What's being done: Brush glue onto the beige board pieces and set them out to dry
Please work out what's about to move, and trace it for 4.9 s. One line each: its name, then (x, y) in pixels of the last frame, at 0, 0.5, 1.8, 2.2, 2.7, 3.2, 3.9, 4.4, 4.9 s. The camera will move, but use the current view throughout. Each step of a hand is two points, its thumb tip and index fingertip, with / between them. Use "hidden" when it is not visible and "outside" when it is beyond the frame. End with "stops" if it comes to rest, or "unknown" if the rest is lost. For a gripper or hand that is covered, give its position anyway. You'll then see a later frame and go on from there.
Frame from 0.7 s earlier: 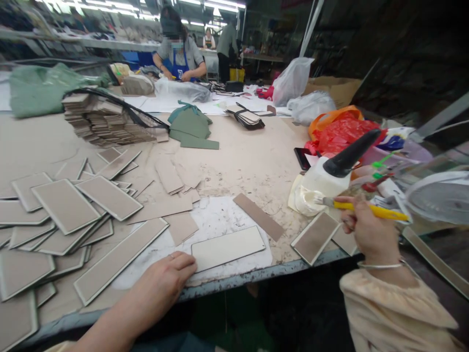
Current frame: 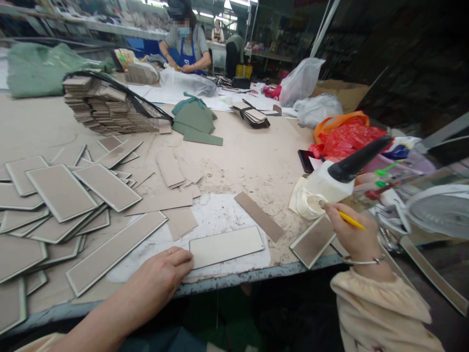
yellow-handled glue brush: (343, 216) (313, 217) (272, 243) (270, 243) (228, 256) (279, 239) (233, 252) (251, 246) (284, 236)
left hand: (183, 268)/(193, 274) (185, 272)/(187, 278) (184, 274)/(184, 281) stops
right hand: (328, 206)/(326, 207) (331, 221)/(307, 220) (256, 238)/(252, 240) (255, 238)/(249, 238) (218, 252)/(213, 256) (265, 233)/(261, 239) (222, 248)/(215, 248) (236, 242)/(234, 244) (270, 228)/(266, 233)

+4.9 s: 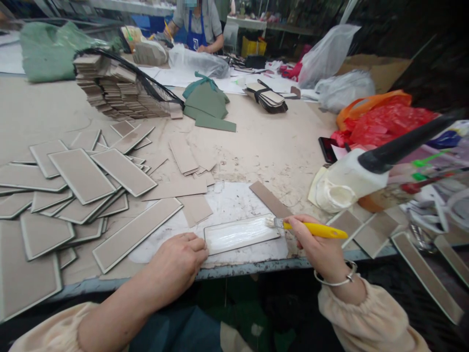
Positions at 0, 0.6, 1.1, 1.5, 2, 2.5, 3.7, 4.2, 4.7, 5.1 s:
yellow-handled glue brush: (308, 228) (291, 231) (298, 209) (300, 207) (297, 249) (304, 231) (310, 218) (295, 216) (286, 216) (285, 218)
pale dark-edged rectangular board: (241, 234) (240, 233) (237, 233) (241, 245) (241, 245) (241, 245) (241, 245) (241, 245) (236, 237) (237, 235)
thin brown rectangular strip: (273, 202) (273, 202) (273, 202) (278, 200) (255, 230) (239, 230) (246, 231) (242, 231) stops
left hand: (202, 257)/(201, 266) (202, 257)/(203, 264) (204, 246)/(200, 255) (209, 235)/(209, 239) (218, 234)/(216, 225) (212, 234)/(214, 239) (195, 234)/(211, 231) (199, 235)/(215, 222) (196, 247)/(198, 243) (202, 257)/(204, 225)
right hand: (292, 219)/(285, 224) (277, 226)/(271, 226) (284, 215)/(287, 206) (287, 213)/(289, 207) (278, 251)/(274, 261) (271, 230)/(283, 227) (285, 228)/(300, 214) (271, 226)/(283, 215) (266, 225)/(276, 217) (265, 227)/(274, 218)

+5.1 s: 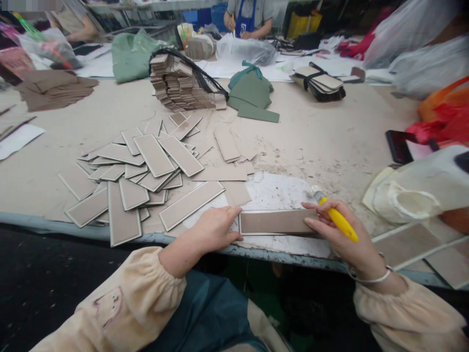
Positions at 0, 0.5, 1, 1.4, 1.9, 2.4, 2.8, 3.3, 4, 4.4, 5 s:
yellow-handled glue brush: (335, 215) (330, 215) (330, 215) (329, 216) (329, 217) (328, 216) (328, 216) (325, 217) (334, 217) (327, 216) (329, 220)
left hand: (240, 236)/(242, 209) (241, 238)/(242, 214) (240, 238)/(242, 212) (241, 238)/(242, 213) (240, 238)/(241, 213) (243, 235)/(242, 213) (242, 228)/(241, 212) (241, 228)/(240, 213) (240, 226)/(239, 213) stops
right hand: (309, 221)/(320, 214) (307, 221)/(318, 214) (307, 220)/(318, 215) (307, 220)/(318, 215) (306, 220)/(317, 216) (306, 220)/(317, 216) (306, 221)/(316, 216) (304, 223)/(313, 217) (314, 220)/(319, 213) (312, 220)/(316, 214) (314, 231)/(317, 223)

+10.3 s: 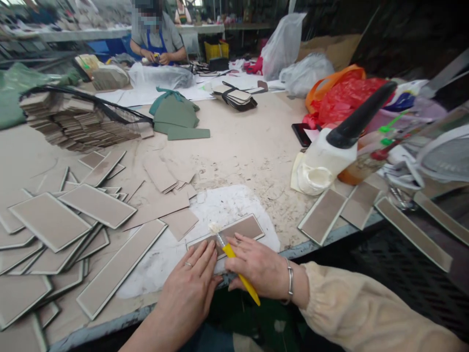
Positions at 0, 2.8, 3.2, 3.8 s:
yellow-handled glue brush: (236, 264) (281, 223) (370, 255) outside
pale dark-edged rectangular board: (226, 240) (238, 254) (345, 295) outside
thin brown rectangular strip: (226, 239) (238, 254) (345, 296) outside
left hand: (217, 276)/(221, 252) (231, 261)/(215, 259) unknown
right hand: (229, 288)/(228, 270) (261, 234)/(273, 230) (351, 255)/(358, 265) outside

